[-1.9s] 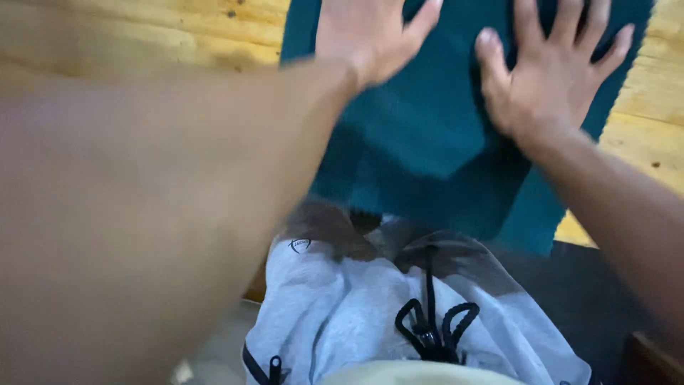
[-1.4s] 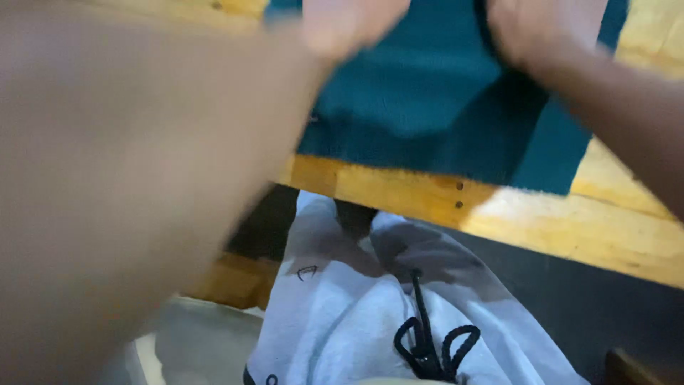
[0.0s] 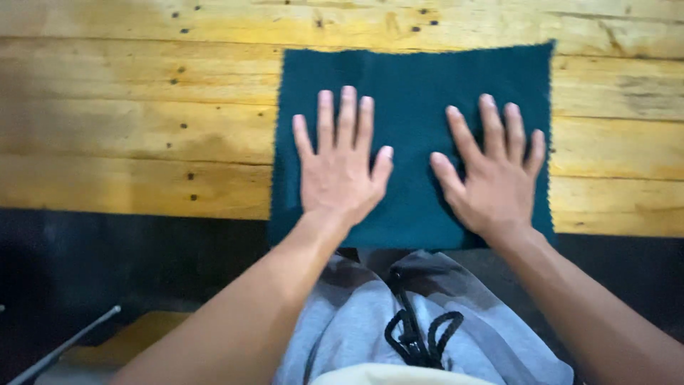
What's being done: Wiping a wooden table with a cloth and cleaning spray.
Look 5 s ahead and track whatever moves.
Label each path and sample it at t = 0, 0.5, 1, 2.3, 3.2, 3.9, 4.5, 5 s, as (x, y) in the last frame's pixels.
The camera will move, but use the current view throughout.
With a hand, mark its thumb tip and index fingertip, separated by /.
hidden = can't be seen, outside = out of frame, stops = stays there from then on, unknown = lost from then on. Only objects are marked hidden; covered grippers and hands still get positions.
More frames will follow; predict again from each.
dark teal cloth: (414, 160) (486, 82) (418, 157) (406, 154) (555, 166) (560, 143) (345, 134) (559, 179)
left hand: (385, 147)/(361, 92) (462, 42)/outside (388, 161)/(368, 106) (374, 136)/(355, 83) (541, 126)/(539, 71) unknown
right hand: (433, 157)/(449, 108) (521, 54)/(551, 3) (442, 166)/(460, 115) (422, 156)/(434, 106) (586, 167)/(613, 123) (595, 130)/(613, 103) (363, 117)/(368, 64) (575, 191)/(608, 143)

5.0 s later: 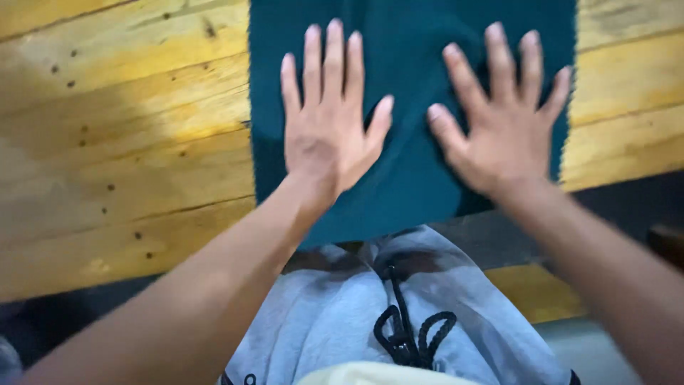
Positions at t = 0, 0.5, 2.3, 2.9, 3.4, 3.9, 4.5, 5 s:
dark teal cloth: (408, 107) (482, 62) (451, 106) (207, 175) (434, 165) (481, 124) (274, 183) (442, 195)
right hand: (433, 116)/(451, 53) (513, 32)/outside (482, 89)/(501, 42) (217, 158)/(200, 104) (466, 171)/(480, 118) (525, 107)/(548, 56) (300, 182)/(294, 125) (468, 199)/(483, 149)

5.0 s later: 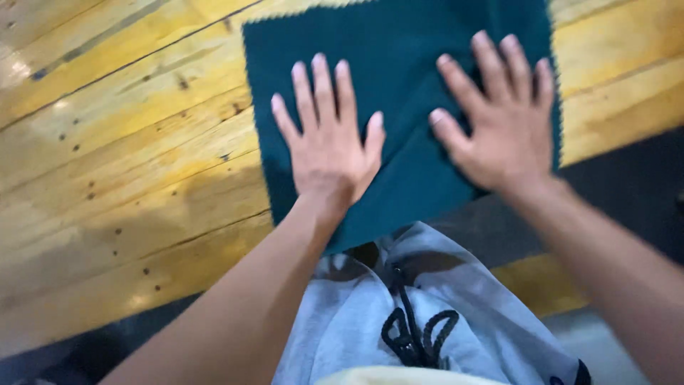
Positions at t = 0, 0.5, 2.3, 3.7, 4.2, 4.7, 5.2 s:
dark teal cloth: (406, 118) (497, 45) (495, 57) (96, 292) (178, 262) (422, 171) (447, 115)
right hand: (434, 119)/(442, 61) (544, 7)/outside (540, 27)/outside (91, 282)/(55, 245) (189, 243)/(161, 200) (464, 173)/(482, 115) (490, 97)/(509, 31)

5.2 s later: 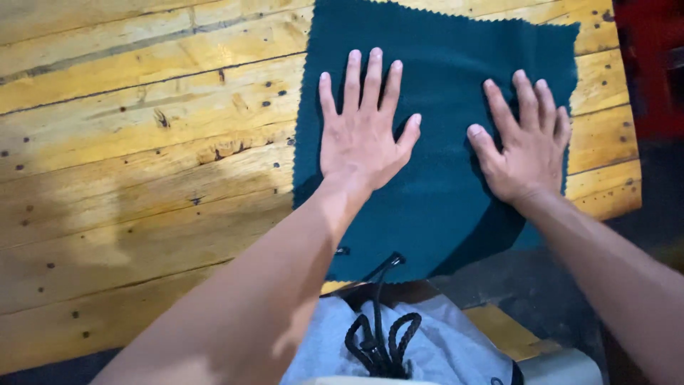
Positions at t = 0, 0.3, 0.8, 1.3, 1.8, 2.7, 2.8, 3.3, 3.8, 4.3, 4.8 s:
dark teal cloth: (436, 141) (446, 132) (297, 231) (101, 239) (178, 288) (60, 299) outside (151, 298) (287, 147) (361, 200) (272, 263)
left hand: (415, 119)/(395, 57) (418, 111)/(398, 52) (259, 227)/(223, 179) (55, 244)/outside (158, 297)/(93, 261) (28, 309)/outside outside (132, 312)/(67, 269) (256, 121)/(215, 68) (329, 199)/(296, 148) (241, 259)/(192, 215)
right hand: (472, 131)/(490, 83) (481, 117)/(497, 66) (314, 229)/(319, 174) (100, 228)/(87, 168) (205, 288)/(191, 239) (76, 291)/(63, 240) (6, 273)/outside (183, 293)/(175, 246) (315, 130)/(321, 83) (386, 183)/(395, 135) (286, 260)/(289, 209)

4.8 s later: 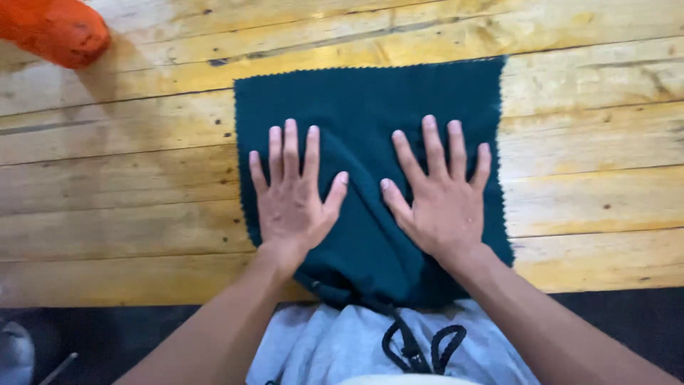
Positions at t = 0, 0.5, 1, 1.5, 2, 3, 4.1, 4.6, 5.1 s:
dark teal cloth: (374, 187) (533, 182) (566, 166) (362, 163) (334, 249) (512, 101) (236, 207) (291, 257) (262, 237)
left hand: (344, 182)/(313, 132) (505, 178)/(480, 119) (534, 158)/(515, 104) (323, 156)/(291, 112) (307, 257)/(267, 218) (471, 75)/(450, 20) (198, 215)/(157, 186) (263, 250)/(221, 215) (240, 249)/(202, 213)
right hand: (388, 186)/(399, 137) (565, 182)/(585, 132) (587, 160)/(609, 105) (381, 141)/(380, 90) (361, 253)/(355, 206) (552, 74)/(566, 15) (238, 193)/(226, 145) (312, 256)/(305, 210) (280, 232)/(270, 187)

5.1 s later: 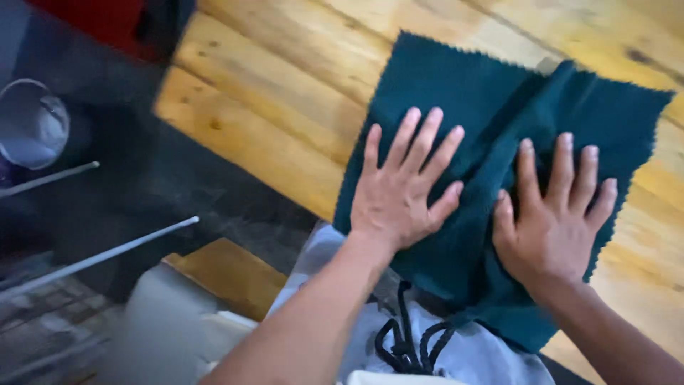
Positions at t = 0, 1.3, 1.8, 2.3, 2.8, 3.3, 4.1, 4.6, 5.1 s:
dark teal cloth: (492, 192) (467, 96) (512, 187) (571, 126) (548, 226) (632, 168) outside (611, 240) outside
left hand: (455, 188)/(456, 127) (439, 50)/outside (476, 192)/(481, 126) (562, 86)/(564, 27) (515, 220)/(521, 160) (622, 137)/(649, 79) outside (565, 233)/(587, 180) (678, 170)/outside
right hand: (500, 197)/(528, 147) (504, 80)/(542, 32) (526, 225)/(556, 183) (615, 111)/(656, 69) (558, 255)/(593, 215) (682, 168)/outside outside (622, 273)/(659, 235) outside

